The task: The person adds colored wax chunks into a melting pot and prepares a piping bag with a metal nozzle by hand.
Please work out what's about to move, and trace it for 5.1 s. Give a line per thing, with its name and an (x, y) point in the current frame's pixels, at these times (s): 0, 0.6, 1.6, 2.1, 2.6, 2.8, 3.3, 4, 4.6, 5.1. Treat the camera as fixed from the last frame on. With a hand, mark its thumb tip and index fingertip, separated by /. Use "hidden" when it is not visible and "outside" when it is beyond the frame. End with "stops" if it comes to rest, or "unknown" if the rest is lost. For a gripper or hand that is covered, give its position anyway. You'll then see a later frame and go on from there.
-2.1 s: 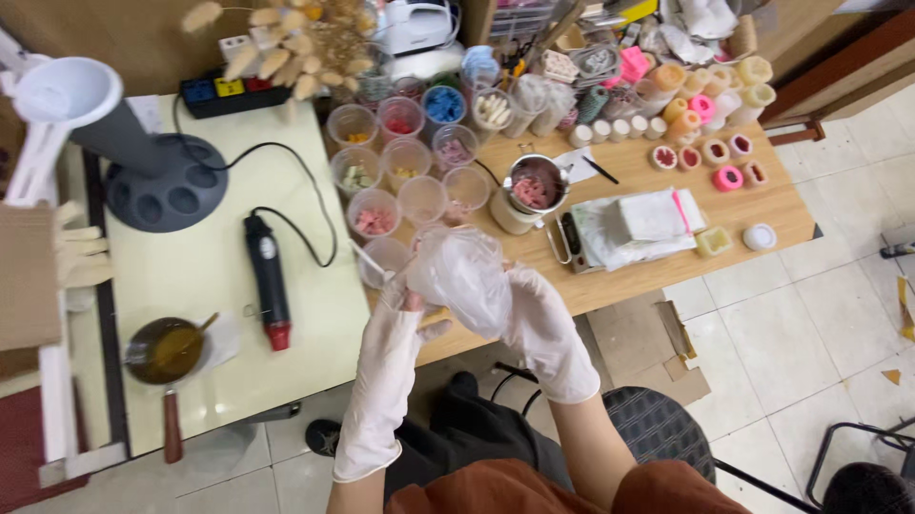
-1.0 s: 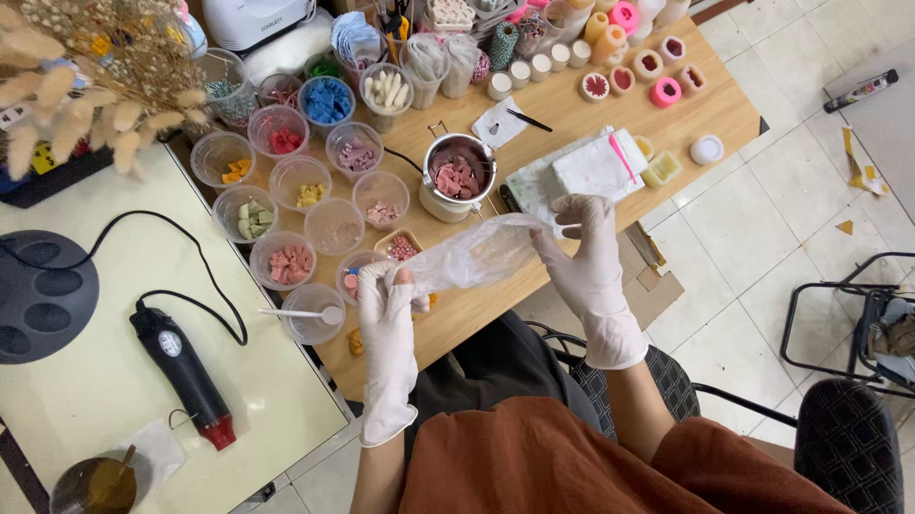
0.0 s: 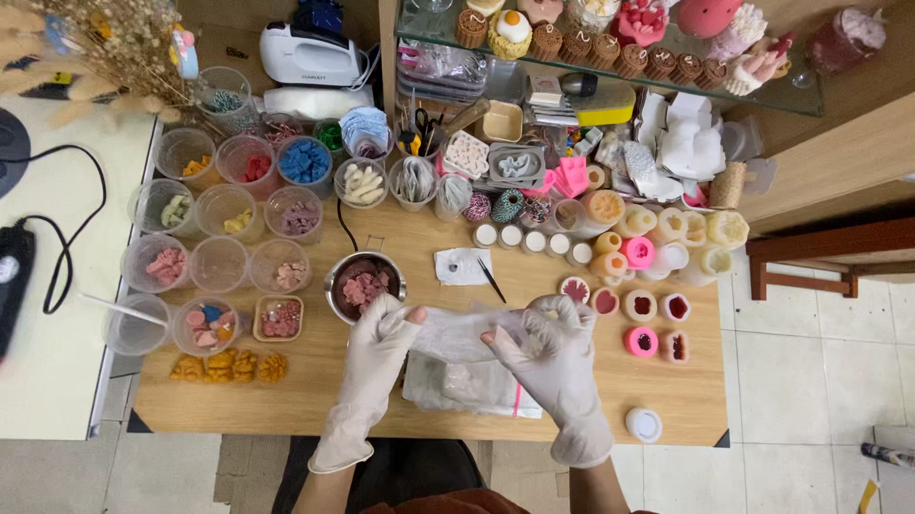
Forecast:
clear plastic piping bag: (465, 334) (489, 399) (446, 454) (476, 405) (448, 413) (450, 414) (457, 429) (452, 425) (482, 411) (482, 410)
left hand: (419, 315)/(410, 318) (435, 400)/(438, 384) (372, 438)/(368, 426) (295, 395)/(304, 386) (380, 421)/(349, 395) (381, 426)/(357, 412) (385, 409)/(389, 393) (377, 425)/(373, 407) (365, 416)/(344, 414) (384, 409)/(382, 402)
right hand: (499, 337)/(509, 322) (526, 402)/(549, 399) (511, 452)/(510, 435) (539, 422)/(537, 411) (512, 443)/(515, 448) (502, 452)/(508, 457) (466, 508)/(463, 503) (479, 489)/(480, 487) (536, 453)/(533, 438) (530, 445)/(524, 438)

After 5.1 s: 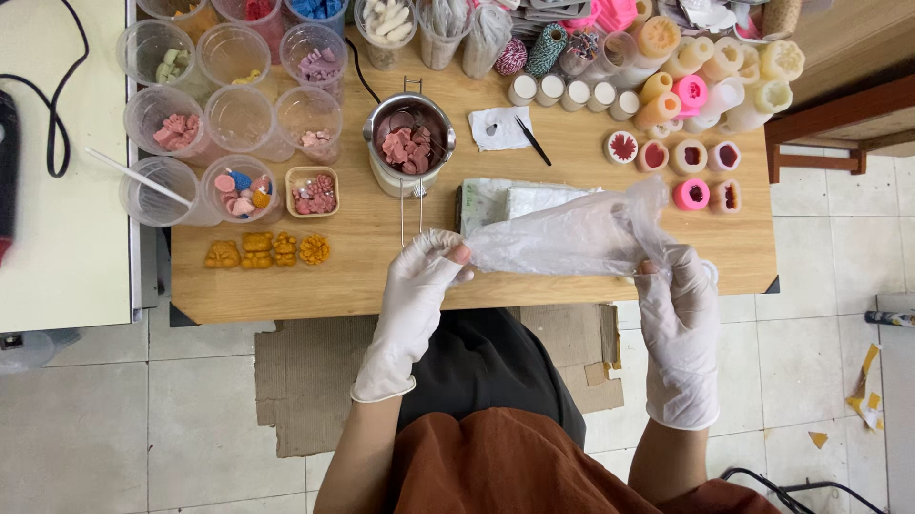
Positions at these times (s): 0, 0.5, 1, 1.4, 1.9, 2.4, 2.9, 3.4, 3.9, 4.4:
clear plastic piping bag: (579, 236) (592, 227) (588, 233) (583, 236) (597, 217) (469, 257) (313, 262) (341, 246) (339, 238) (421, 290)
metal piping nozzle: (492, 127) (492, 127) (492, 127) (492, 127) (492, 127) (492, 127) (492, 127) (504, 123) (514, 119) (501, 95)
left hand: (462, 253)/(459, 249) (466, 252)/(465, 233) (476, 260)/(463, 244) (468, 245)/(466, 237) (437, 250)/(447, 238) (431, 278)/(423, 271) (305, 272)/(280, 264) (331, 256)/(305, 247) (322, 247)/(276, 215) (395, 263)/(372, 219)
right hand: (641, 260)/(630, 259) (668, 265)/(670, 265) (654, 263)/(651, 235) (647, 263)/(634, 234) (678, 258)/(648, 221) (459, 341)/(450, 305) (521, 132)/(517, 115) (481, 140)/(478, 128) (526, 122)/(522, 103) (507, 106)/(507, 91)

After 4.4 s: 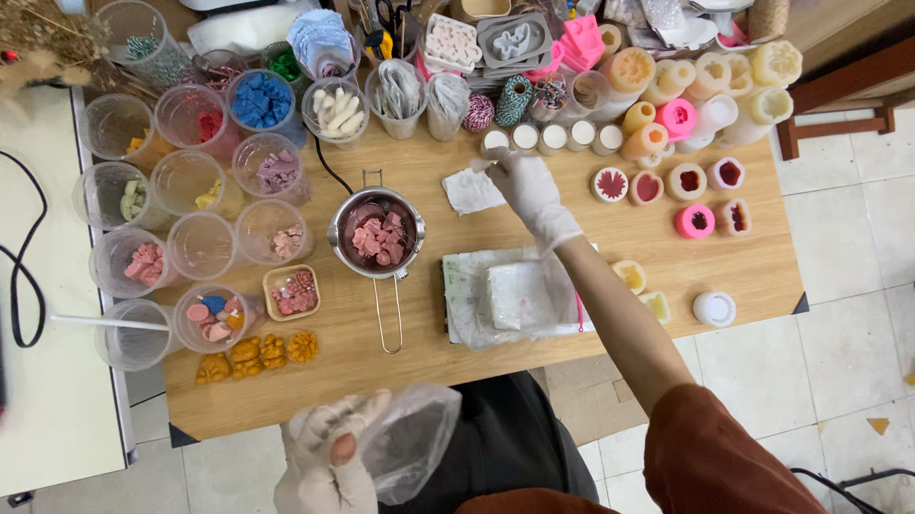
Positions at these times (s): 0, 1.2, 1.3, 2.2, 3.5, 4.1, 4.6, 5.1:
clear plastic piping bag: (407, 440) (387, 506) (389, 500) (469, 444) (411, 430) (454, 385) (377, 478) outside
metal piping nozzle: (482, 164) (535, 483) (536, 482) (538, 425) hidden hidden hidden (448, 426)
left hand: (380, 408)/(347, 373) (504, 512)/(488, 488) (503, 510)/(487, 481) (463, 434)/(429, 389) (508, 467)/(515, 442) (447, 417)/(419, 376) (475, 428)/(476, 412) (401, 427)/(416, 420)
right hand: (491, 173)/(489, 157) (550, 485)/(574, 464) (551, 488)/(572, 466) (541, 441)/(559, 396) (448, 421)/(447, 419) (455, 408)/(454, 394) (448, 412)/(446, 399) (462, 447)/(484, 446)

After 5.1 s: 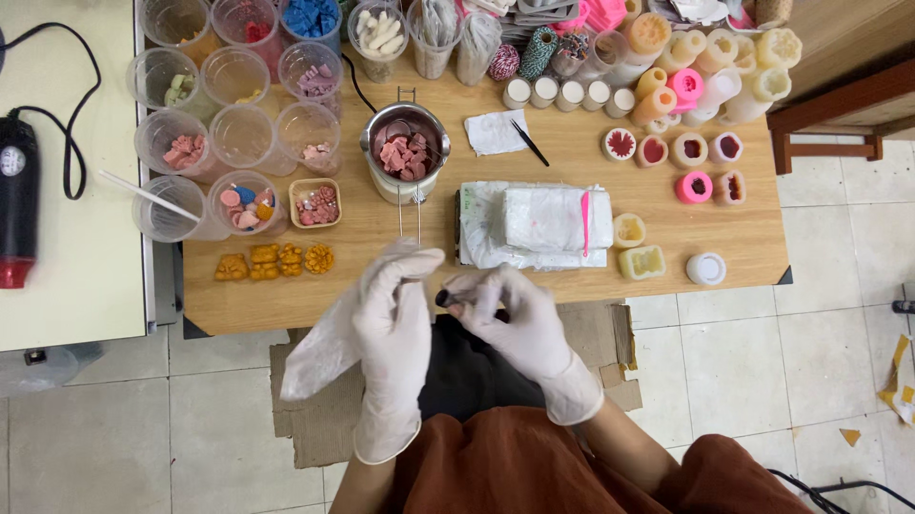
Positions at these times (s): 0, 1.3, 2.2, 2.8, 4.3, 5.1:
clear plastic piping bag: (329, 350) (358, 336) (371, 339) (367, 338) (474, 291) (468, 266)
metal piping nozzle: (452, 297) (483, 275) (480, 269) (484, 280) hidden hidden
left hand: (412, 281)/(429, 266) (466, 289)/(464, 268) (466, 280)/(455, 253) (485, 286)/(475, 261) (565, 347)/(578, 312) (537, 304)/(594, 262)
right hand: (463, 314)/(484, 311) (497, 288)/(487, 275) (511, 286)/(517, 276) (504, 298)/(518, 264) (523, 307)/(499, 300) (499, 288)/(477, 262)

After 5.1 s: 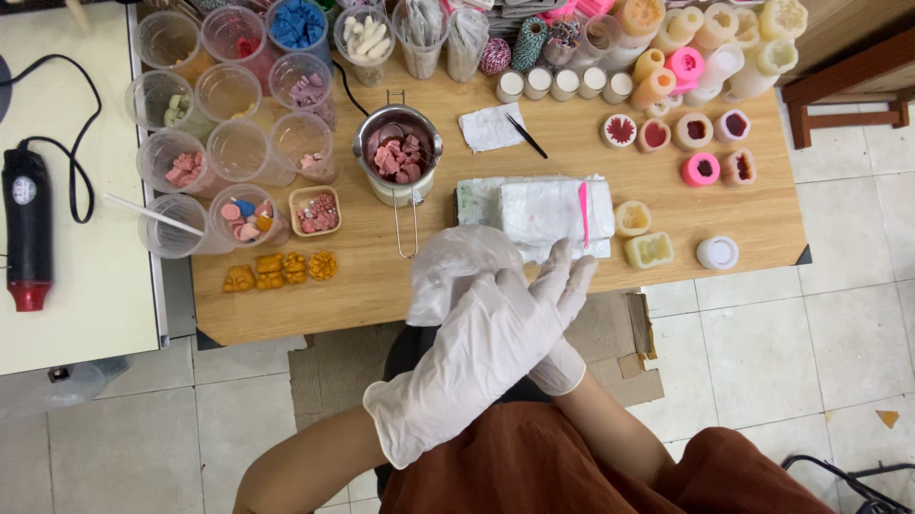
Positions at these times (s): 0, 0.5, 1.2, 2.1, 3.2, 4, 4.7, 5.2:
clear plastic piping bag: (457, 267) (425, 290) (473, 278) (485, 318) (529, 365) (553, 366) (552, 369) (570, 380)
metal piping nozzle: hidden (445, 297) (473, 292) hidden (473, 290) (498, 293) (502, 304) (520, 309)
left hand: (526, 301)/(580, 255) (404, 328)/(290, 233) (443, 257)/(431, 218) (440, 306)/(383, 200) (506, 305)/(533, 239) (522, 355)/(532, 315) (485, 313)/(500, 260) (510, 330)/(514, 298)
right hand: (491, 287)/(469, 262) (452, 297)/(443, 268) (462, 286)/(459, 273) (464, 318)/(442, 270) (516, 314)/(483, 291) (564, 387)/(501, 309) (565, 385)/(490, 307) (574, 373)/(495, 306)

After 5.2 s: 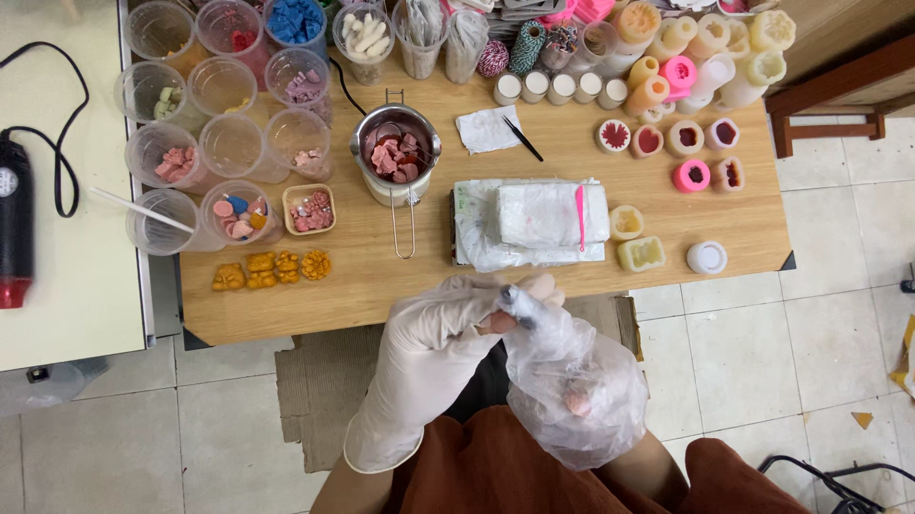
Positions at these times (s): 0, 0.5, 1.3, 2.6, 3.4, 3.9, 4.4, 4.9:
clear plastic piping bag: (569, 378) (554, 356) (544, 349) (505, 355) (405, 263) (382, 291) (438, 352) (447, 330)
metal piping nozzle: (519, 307) (492, 297) (501, 305) (457, 283) (348, 220) (299, 249) (361, 273) (373, 265)
left hand: (509, 328)/(514, 296) (500, 331)/(479, 275) (485, 304)/(475, 295) (465, 316)/(445, 222) (379, 260)/(382, 228) (333, 287)/(334, 246) (379, 319)/(383, 250) (405, 299)/(409, 233)
right hand: (572, 372)/(493, 304) (544, 352)/(487, 309) (518, 336)/(495, 286) (477, 372)/(453, 325) (343, 242)/(337, 195) (338, 245)/(334, 200) (427, 328)/(410, 294) (447, 326)/(438, 298)

